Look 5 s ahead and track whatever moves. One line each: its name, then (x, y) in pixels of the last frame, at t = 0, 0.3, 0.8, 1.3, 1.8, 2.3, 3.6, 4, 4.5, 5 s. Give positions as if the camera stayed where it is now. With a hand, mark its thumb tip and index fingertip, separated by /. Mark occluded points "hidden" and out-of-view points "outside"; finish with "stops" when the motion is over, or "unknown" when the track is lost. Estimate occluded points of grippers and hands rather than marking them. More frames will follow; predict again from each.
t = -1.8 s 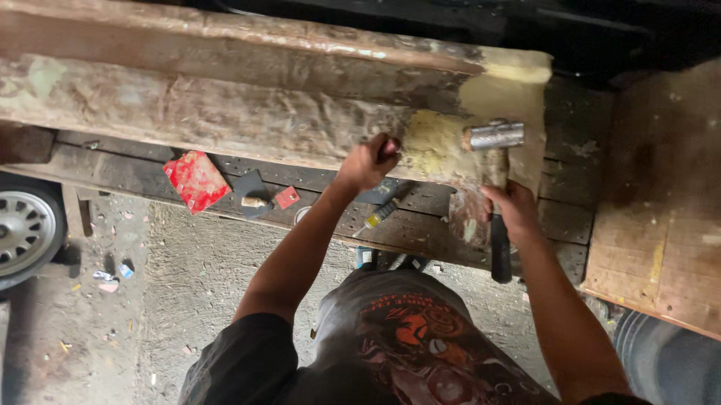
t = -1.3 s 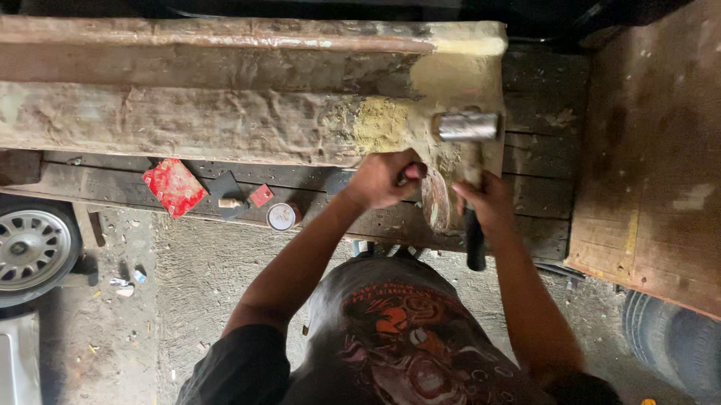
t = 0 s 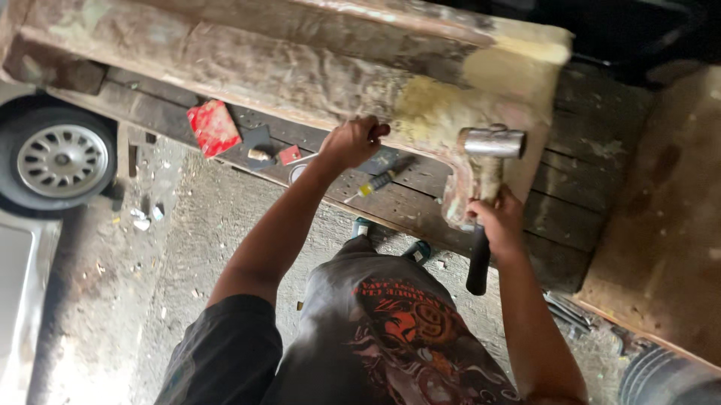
metal-headed mallet with black grip: (488, 186) (513, 186) (538, 199) (576, 275) (588, 330) (596, 318) (629, 336) (631, 337) (616, 340) (609, 354)
red-handled screwdriver: (377, 132) (371, 126) (387, 130) (384, 130) (421, 162) (467, 191) (510, 232) (530, 279) (518, 292) (516, 285)
left hand: (377, 137)/(374, 129) (377, 135)/(368, 125) (393, 141)/(386, 133) (393, 139)/(387, 134) (443, 172)/(442, 156) (493, 201)/(485, 197) (504, 230)/(518, 232) (557, 310)/(544, 305) (533, 317)/(528, 313) (528, 305)/(527, 304)
right hand: (473, 203)/(476, 190) (495, 199)/(497, 192) (516, 205)/(521, 196) (547, 270)/(561, 270) (556, 340)/(565, 340) (559, 329)/(571, 326) (599, 340)/(606, 340) (605, 343)/(610, 346) (593, 346)/(597, 352) (597, 359)/(589, 365)

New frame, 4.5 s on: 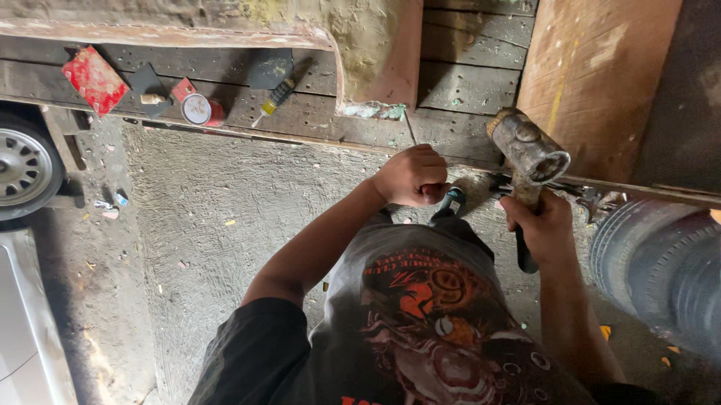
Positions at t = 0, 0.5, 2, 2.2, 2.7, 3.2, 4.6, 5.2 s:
metal-headed mallet with black grip: (526, 189) (519, 204) (494, 227) (490, 215) (480, 203) (505, 215) (397, 245) (386, 235)
red-handled screwdriver: (422, 166) (423, 162) (433, 146) (434, 146) (431, 131) (441, 143) (383, 151) (371, 141)
left hand: (442, 187)/(433, 185) (439, 179)/(436, 177) (456, 150)/(447, 147) (454, 153)/(445, 146) (459, 152)/(457, 144) (466, 147)/(457, 146) (409, 143)/(395, 146) (396, 134)/(384, 136)
right hand: (506, 201)/(511, 207) (508, 212)/(505, 221) (495, 244)/(509, 230) (489, 242)/(498, 230) (483, 235)/(490, 214) (501, 237)/(508, 213) (403, 268)/(427, 239) (384, 259)/(415, 239)

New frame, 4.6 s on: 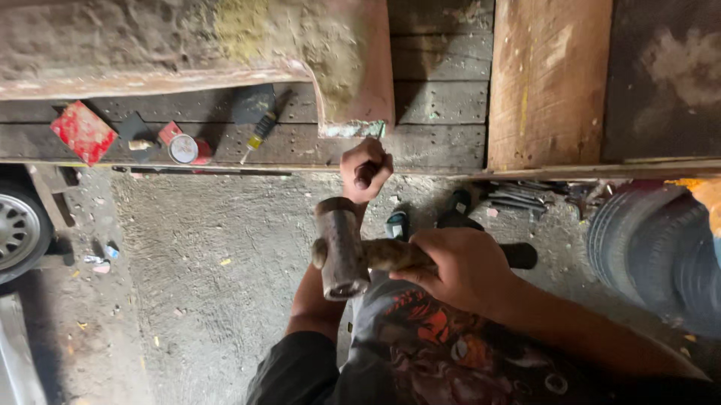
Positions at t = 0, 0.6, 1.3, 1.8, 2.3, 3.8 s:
metal-headed mallet with black grip: (389, 254) (376, 245) (372, 212) (380, 229) (474, 188) (497, 130)
red-handled screwdriver: (366, 169) (354, 160) (351, 141) (359, 160) (349, 155) (415, 102)
left hand: (390, 159)/(377, 163) (377, 151)/(365, 154) (381, 139)/(370, 141) (364, 171)/(370, 154) (375, 142)/(365, 150) (435, 114)/(428, 108)
right hand: (397, 276)/(417, 246) (377, 269)/(405, 246) (384, 240)/(405, 231) (396, 250)/(412, 235) (485, 208)/(488, 224) (488, 152)/(491, 161)

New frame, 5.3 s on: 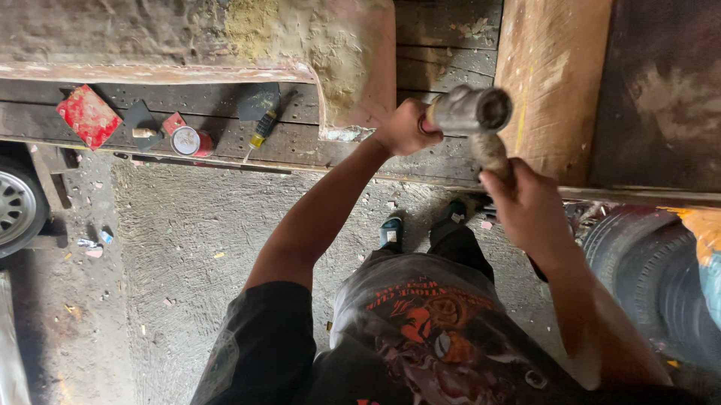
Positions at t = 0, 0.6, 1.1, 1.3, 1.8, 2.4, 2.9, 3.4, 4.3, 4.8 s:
metal-headed mallet with black grip: (489, 149) (497, 208) (493, 206) (503, 203) (489, 144) (489, 156) (475, 168) (480, 182) (288, 163) (274, 121)
red-handled screwdriver: (421, 123) (416, 148) (410, 151) (410, 145) (401, 115) (384, 110) (382, 125) (310, 169) (123, 162) (127, 79)
left hand: (440, 140)/(438, 130) (457, 151)/(449, 147) (463, 150)/(454, 145) (465, 139)/(455, 136) (440, 117)/(433, 111) (407, 111)/(403, 112) (410, 122)/(403, 123) (348, 149)/(342, 148) (230, 134)/(224, 128) (256, 107)/(242, 101)
right hand: (487, 178)/(494, 182) (500, 225)/(504, 236) (504, 225)/(510, 231) (515, 209)/(514, 212) (496, 163)/(496, 174) (485, 176)/(484, 191) (475, 186)/(477, 201) (484, 190)/(490, 192) (332, 177)/(342, 171) (318, 139)/(326, 133)

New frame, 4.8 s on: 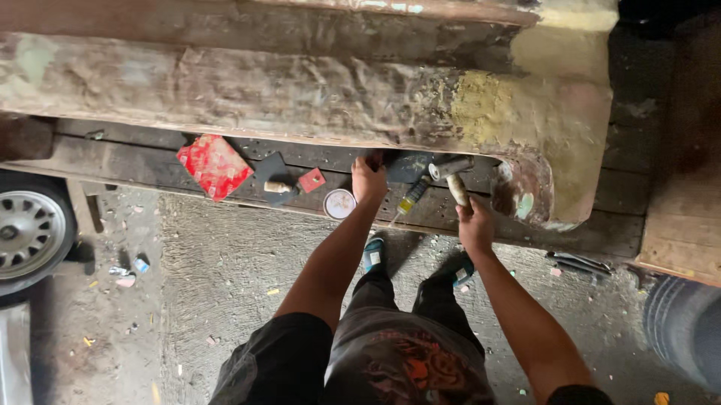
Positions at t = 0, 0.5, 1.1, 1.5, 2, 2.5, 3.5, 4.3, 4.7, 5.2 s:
metal-headed mallet with black grip: (461, 196) (461, 186) (457, 197) (457, 197) (457, 197) (457, 197) (457, 197) (436, 195) (449, 198) (462, 221)
red-handled screwdriver: (375, 166) (382, 153) (361, 182) (361, 182) (361, 182) (361, 182) (325, 184) (337, 158) (352, 156) (362, 188)
long worn car bumper panel: (282, 73) (282, 73) (282, 73) (269, 62) (263, 60) (270, 64) (275, 74) stops
left hand: (387, 161)/(369, 153) (387, 153)/(365, 145) (264, 154)/(282, 151) (250, 126)/(263, 129) (257, 111)/(260, 113) (263, 115)/(259, 126) (306, 135)/(314, 132) (333, 160)/(301, 146) (352, 156)/(336, 146) (360, 187)/(355, 171)
right hand: (454, 200)/(460, 192) (455, 188)/(468, 178) (567, 243)/(576, 234) (521, 193)/(591, 158) (522, 190)/(589, 150) (528, 197)/(589, 158) (470, 199)/(480, 183) (422, 197)/(440, 182) (438, 208)/(451, 202) (455, 244)/(458, 237)

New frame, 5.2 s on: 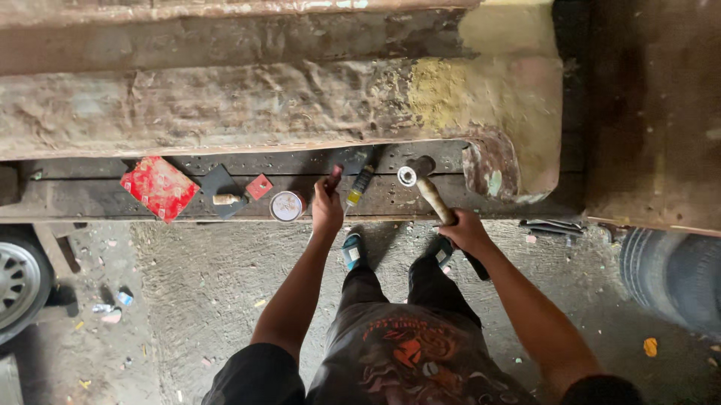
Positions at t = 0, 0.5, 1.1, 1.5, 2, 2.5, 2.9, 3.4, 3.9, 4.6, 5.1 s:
metal-headed mallet with black grip: (437, 205) (513, 224) (634, 228) (634, 219) (631, 229) (662, 221) (674, 234) (655, 215) (654, 213) (709, 195) (657, 206)
red-handled screwdriver: (330, 187) (387, 179) (553, 185) (540, 170) (555, 175) (571, 172) (549, 171) (546, 171) (553, 166) (568, 162) (538, 165)
left hand: (335, 186)/(328, 171) (402, 181)/(390, 175) (561, 183)/(557, 180) (530, 172)/(536, 167) (543, 181)/(550, 176) (584, 179)/(575, 167) (560, 174)/(553, 169) (550, 167)/(541, 166) (558, 165)/(543, 169) (577, 161)/(561, 162) (545, 163)/(528, 168)
right hand: (435, 228)/(438, 220) (492, 244)/(498, 249) (609, 249)/(613, 249) (612, 245)/(614, 246) (612, 254)/(618, 256) (643, 244)/(645, 236) (665, 254)/(676, 240) (645, 250)/(643, 239) (642, 248)/(640, 238) (691, 236)/(689, 231) (657, 236)/(646, 241)

